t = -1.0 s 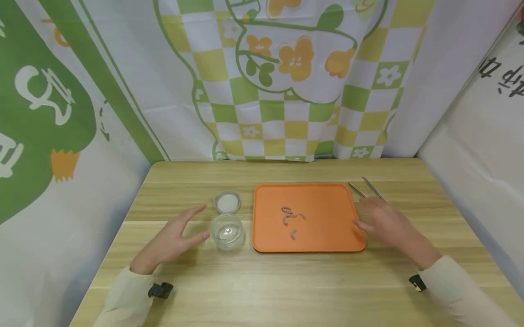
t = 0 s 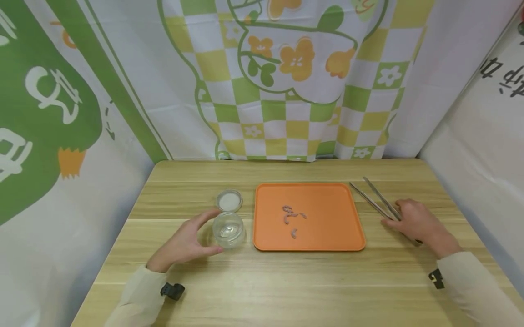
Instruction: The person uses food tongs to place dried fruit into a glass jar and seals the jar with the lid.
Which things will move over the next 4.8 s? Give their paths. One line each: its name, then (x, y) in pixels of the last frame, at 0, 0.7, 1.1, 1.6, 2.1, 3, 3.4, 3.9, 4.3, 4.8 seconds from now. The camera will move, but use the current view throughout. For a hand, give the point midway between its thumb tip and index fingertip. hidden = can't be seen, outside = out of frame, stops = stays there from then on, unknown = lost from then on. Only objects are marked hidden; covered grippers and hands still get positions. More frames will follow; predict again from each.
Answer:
left hand: (218, 228) (225, 225) stops
right hand: (378, 216) (377, 214) (375, 212) (375, 212) (376, 213) (377, 209) (376, 209) (374, 208) (370, 207) (365, 208)

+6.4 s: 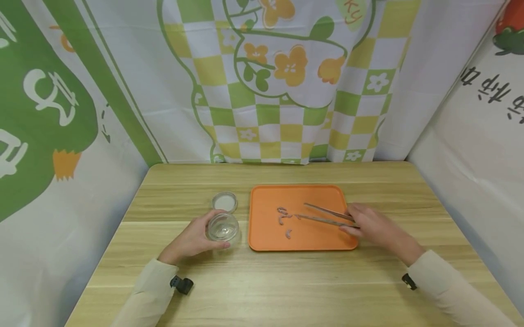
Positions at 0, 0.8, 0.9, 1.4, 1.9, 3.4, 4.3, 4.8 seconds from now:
metal food tongs: (338, 219) (333, 223) (333, 223) (333, 225) (333, 225) (335, 224) (330, 219) (322, 217)
small dried fruit piece: (298, 217) (298, 217) (297, 217) (297, 217) (297, 216) (299, 216) (294, 211) (285, 210)
right hand: (335, 223) (330, 228) (330, 229) (330, 231) (330, 231) (332, 231) (329, 226) (322, 223)

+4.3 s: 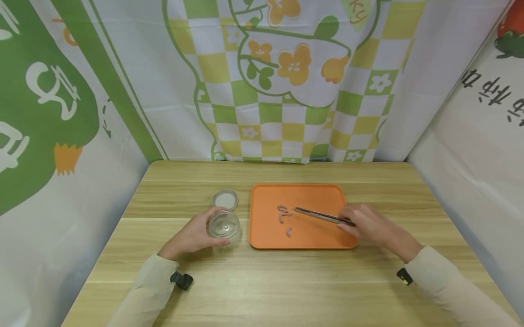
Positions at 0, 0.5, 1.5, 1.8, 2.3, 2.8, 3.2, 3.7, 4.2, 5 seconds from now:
metal food tongs: (331, 218) (323, 215) (291, 212) (279, 212) (263, 216) (258, 218) (259, 215) (280, 210) (304, 215) (323, 232)
small dried fruit piece: (295, 210) (286, 208) (253, 210) (242, 212) (226, 217) (224, 220) hidden hidden hidden hidden
right hand: (330, 225) (323, 222) (293, 218) (283, 218) (270, 221) (266, 222) (266, 220) (284, 216) (307, 220) (324, 236)

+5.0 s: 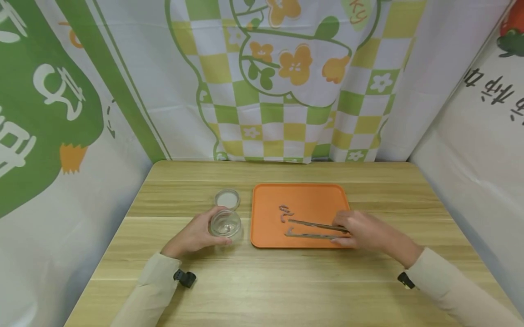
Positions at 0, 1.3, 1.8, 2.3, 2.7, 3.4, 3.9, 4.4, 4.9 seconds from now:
metal food tongs: (324, 232) (326, 236) (326, 235) (327, 232) (319, 229) (301, 222) (285, 219) (266, 216) (259, 217)
curved dried fruit piece: (290, 232) (291, 231) (291, 230) (291, 226) (283, 223) (266, 219) (249, 217) (231, 216) (224, 218)
right hand: (325, 235) (326, 242) (326, 241) (326, 238) (319, 234) (303, 228) (287, 223) (273, 221) (264, 221)

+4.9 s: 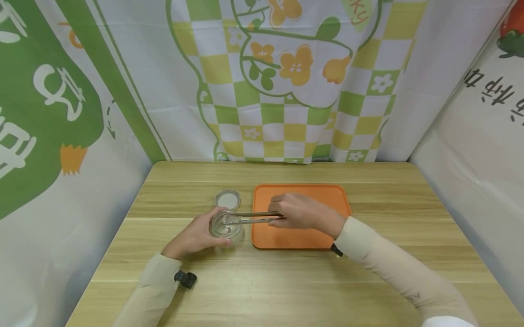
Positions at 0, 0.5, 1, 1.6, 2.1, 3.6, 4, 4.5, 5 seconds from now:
metal food tongs: (260, 218) (265, 215) (287, 211) (312, 213) (325, 219) (324, 221) (326, 218) (324, 216) (317, 217)
right hand: (265, 222) (271, 219) (289, 215) (312, 218) (325, 224) (325, 226) (325, 224) (324, 222) (318, 224)

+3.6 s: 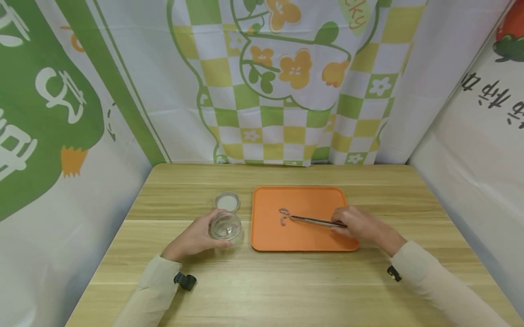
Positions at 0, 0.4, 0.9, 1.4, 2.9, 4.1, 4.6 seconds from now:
metal food tongs: (323, 223) (326, 220) (323, 218) (317, 219) (269, 218) (262, 221) (262, 220)
thin dried fruit piece: (291, 217) (292, 214) (289, 213) (283, 215) (233, 220) (228, 223) (227, 223)
right hand: (324, 227) (324, 226) (324, 224) (317, 226) (275, 223) (269, 224) (268, 224)

